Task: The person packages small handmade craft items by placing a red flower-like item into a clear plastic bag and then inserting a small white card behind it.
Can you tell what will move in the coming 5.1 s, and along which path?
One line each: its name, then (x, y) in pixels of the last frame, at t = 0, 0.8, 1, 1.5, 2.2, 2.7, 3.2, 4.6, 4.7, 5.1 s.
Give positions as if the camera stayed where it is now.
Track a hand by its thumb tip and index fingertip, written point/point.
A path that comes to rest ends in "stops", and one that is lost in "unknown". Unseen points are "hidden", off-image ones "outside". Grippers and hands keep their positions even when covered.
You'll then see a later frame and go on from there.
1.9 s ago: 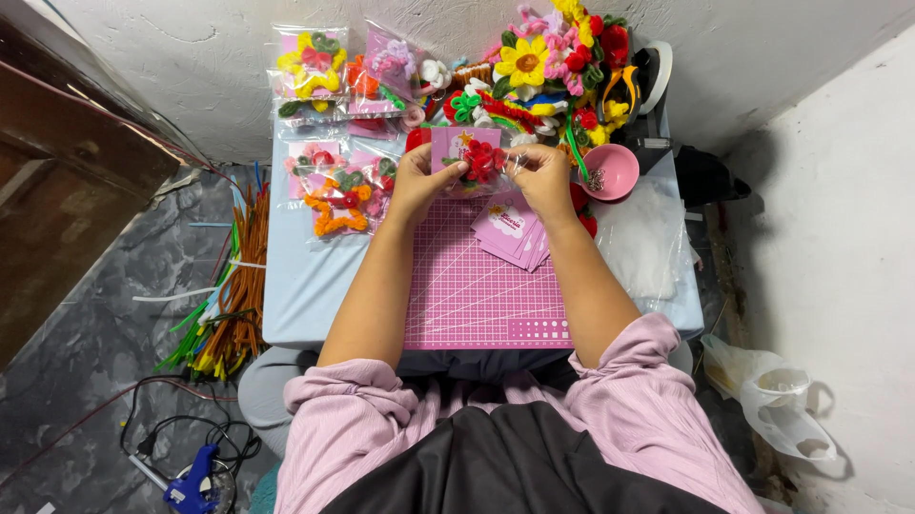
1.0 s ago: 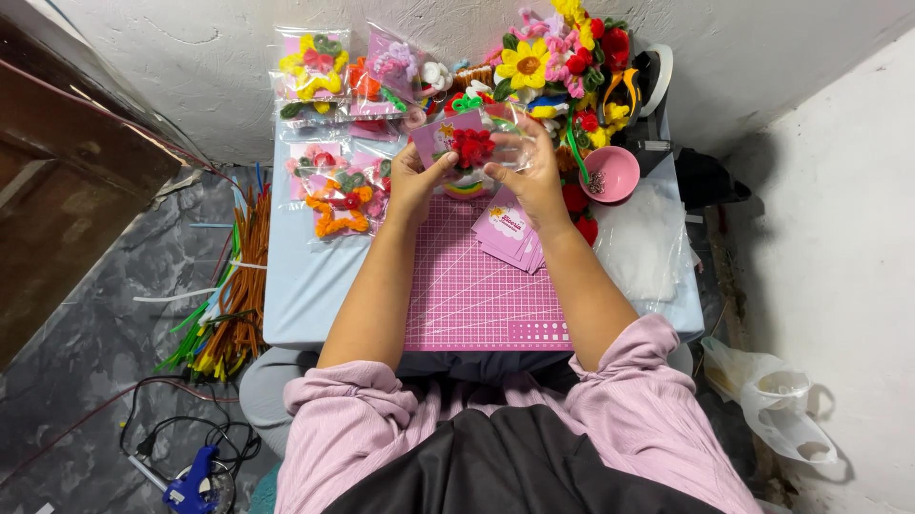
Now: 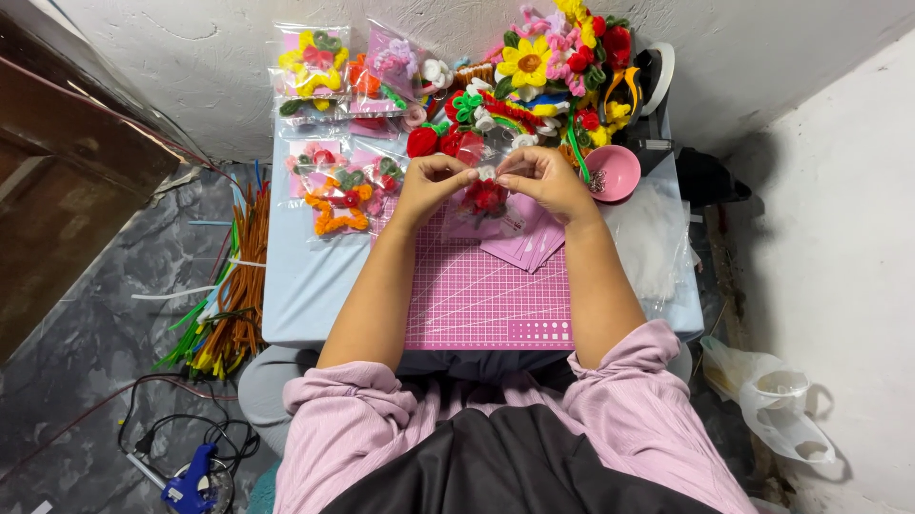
clear bag with red flower and pink card: (483, 203) (481, 188) (486, 186) (479, 183) (484, 185) (470, 176) (475, 186) (469, 142) (469, 141) (468, 133)
left hand: (482, 174)/(475, 170) (466, 152)/(468, 149) (460, 154)/(438, 112) (456, 152)/(456, 134) (450, 139)/(456, 136) (441, 136)/(441, 132) (453, 146)/(451, 142) (474, 175)/(452, 118) (473, 174)/(452, 117) (474, 165)/(444, 101)
right hand: (494, 182)/(495, 166) (512, 147)/(527, 137) (517, 143)/(530, 138) (505, 163)/(506, 141) (508, 142)/(510, 138) (513, 148)/(517, 142) (504, 160)/(504, 149) (558, 127)/(570, 111) (640, 106)/(645, 100) (660, 129)/(659, 137)

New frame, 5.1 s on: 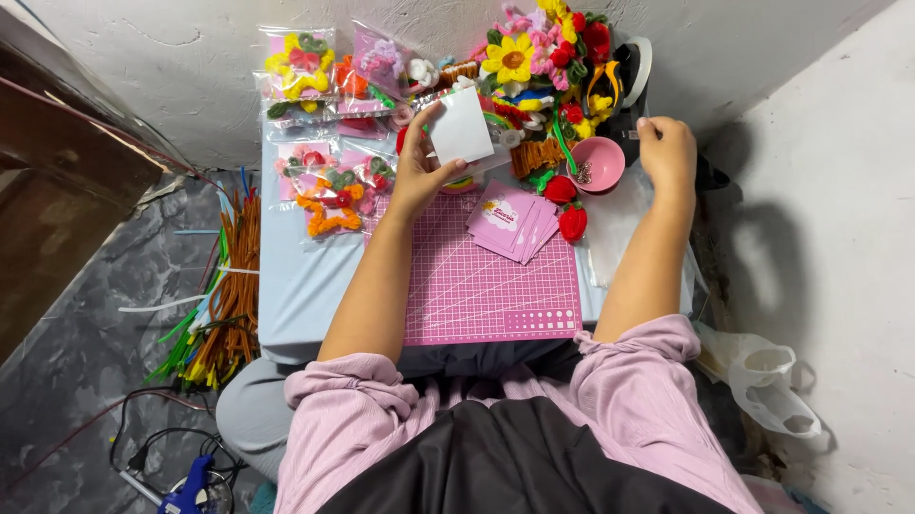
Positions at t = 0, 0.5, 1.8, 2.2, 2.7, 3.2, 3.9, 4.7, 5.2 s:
clear bag with red flower and pink card: (459, 130) (460, 134) (453, 134) (455, 131) (455, 131) (470, 164) (455, 115) (392, 86) (353, 77)
left hand: (465, 161)/(433, 98) (467, 167)/(436, 106) (461, 166)/(433, 113) (461, 162)/(429, 103) (464, 161)/(433, 103) (434, 149)/(454, 129) (433, 143)/(429, 134) (376, 123)/(373, 116) (328, 108)/(328, 112)
right hand: (643, 121)/(641, 129) (639, 113)/(645, 119) (496, 148)/(520, 80) (474, 158)/(486, 132) (472, 157)/(499, 133) (466, 162)/(477, 143) (486, 141)/(495, 136) (430, 228)/(439, 161) (430, 227)/(441, 161)

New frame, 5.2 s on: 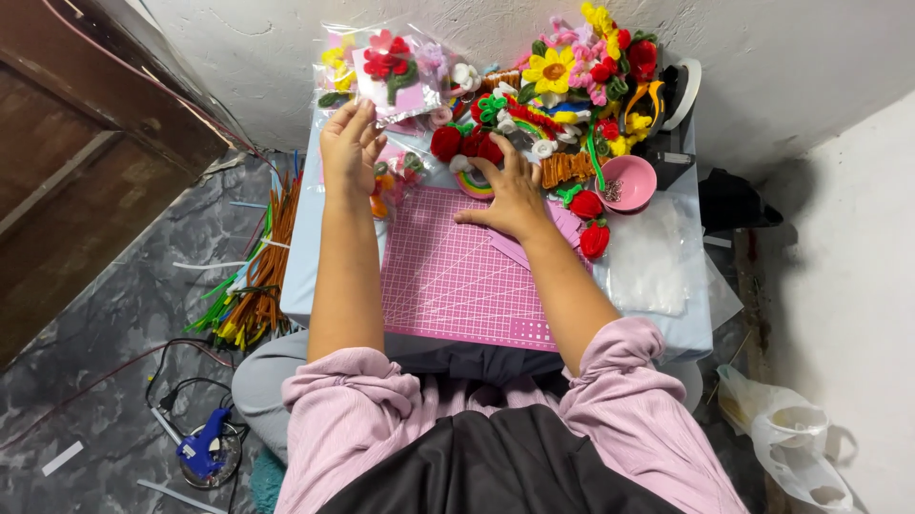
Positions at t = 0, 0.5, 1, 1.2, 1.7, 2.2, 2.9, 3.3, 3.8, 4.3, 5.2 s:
clear bag with red flower and pink card: (395, 74) (340, 53) (375, 63) stops
brown and white pipe-cleaner cake slice: (502, 81) (502, 81) (502, 81) (502, 81) (502, 81) (511, 81) (537, 38) (487, 46) (473, 149) (487, 164) (492, 147)
left hand: (368, 100)/(368, 105) (318, 69)/(316, 73) (365, 77)/(346, 64) (356, 69)/(324, 45) (488, 74)/(501, 64) (486, 81)/(510, 78) (532, 28)/(530, 35) (496, 59)/(488, 28) (461, 139)/(466, 139) (459, 133)/(484, 153) (496, 161)/(488, 139)
right hand: (449, 224)/(468, 162) (454, 219)/(470, 158) (455, 220)/(470, 159) (455, 220)/(470, 159) (457, 218)/(471, 154) (460, 220)/(473, 160) (458, 219)/(472, 161) (458, 220)/(471, 159) (499, 162)/(505, 145) (489, 177)/(495, 147) (496, 162)/(513, 154)

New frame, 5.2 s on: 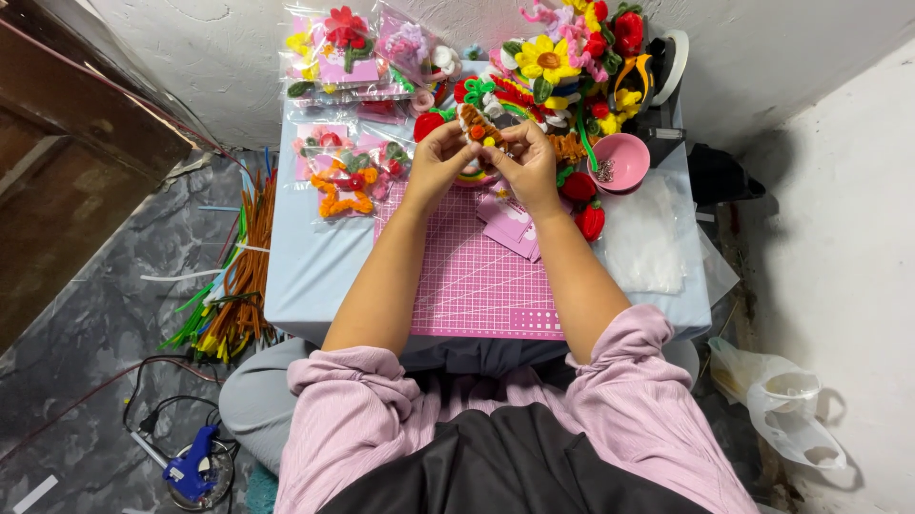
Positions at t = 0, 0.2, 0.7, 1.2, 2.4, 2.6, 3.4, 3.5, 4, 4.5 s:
brown and white pipe-cleaner cake slice: (479, 130) (477, 127) (485, 135) (492, 141) (486, 146) (488, 146) (482, 152) (482, 152) (475, 146) (474, 145)
left hand: (484, 144)/(474, 122) (492, 150)/(473, 115) (493, 155)/(479, 127) (498, 166)/(483, 138) (482, 145)/(479, 136) (484, 145)/(481, 137) (487, 142)/(482, 136) (487, 143)/(482, 134) (473, 133)/(467, 125) (472, 132)/(466, 123)
right hand: (485, 145)/(502, 136) (487, 143)/(499, 132) (512, 126)/(507, 143) (499, 130)/(503, 140) (483, 138)/(483, 136) (484, 139)/(485, 138) (485, 138)/(483, 134) (485, 138)/(484, 137) (476, 161)/(490, 137) (481, 153)/(489, 133)

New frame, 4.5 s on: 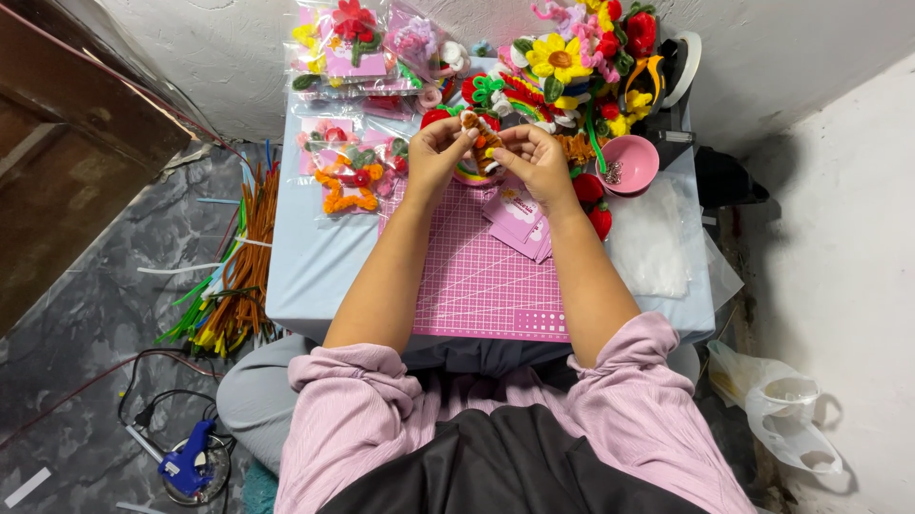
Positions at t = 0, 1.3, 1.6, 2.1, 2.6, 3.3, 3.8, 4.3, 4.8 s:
brown and white pipe-cleaner cake slice: (482, 143) (477, 142) (477, 138) (489, 145) (497, 204) (502, 263) (519, 154) (495, 142) (493, 146)
left hand: (480, 130)/(473, 120) (469, 128)/(465, 122) (467, 124)/(463, 116) (483, 134)/(480, 118) (496, 143)/(493, 129) (458, 119)/(459, 113) (498, 151)/(505, 138) (483, 130)/(480, 111) (483, 133)/(478, 132)
right hand: (488, 151)/(497, 131) (491, 154)/(493, 158) (530, 129)/(523, 140) (516, 128)/(515, 129) (504, 135)/(506, 138) (480, 252)/(504, 218) (513, 131)/(526, 133) (534, 133)/(529, 162) (484, 159)/(508, 113)

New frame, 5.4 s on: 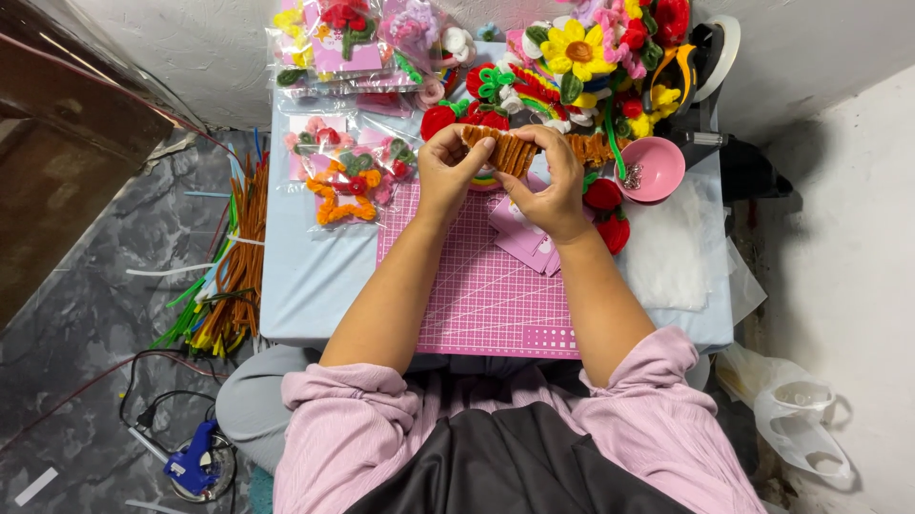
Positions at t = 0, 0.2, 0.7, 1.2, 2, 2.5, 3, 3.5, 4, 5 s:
brown and white pipe-cleaner cake slice: (502, 150) (503, 148) (505, 136) (510, 136) (515, 123) (516, 122) (511, 127) (506, 127) (514, 134) (508, 138)
left hand: (492, 138)/(486, 136) (495, 139)/(489, 135) (490, 131)/(496, 121) (517, 157)/(514, 123) (517, 151)/(506, 114) (516, 147)/(505, 113) (512, 155)/(508, 131) (515, 156)/(508, 133) (520, 159)/(509, 116) (503, 140)/(503, 137)
right hand: (494, 169)/(519, 135) (497, 166)/(520, 133) (507, 161)/(513, 130) (527, 150)/(507, 133) (510, 153)/(530, 154) (526, 141)/(538, 131) (528, 137)/(531, 134) (516, 152)/(526, 135) (512, 147)/(521, 125) (511, 147)/(520, 123)

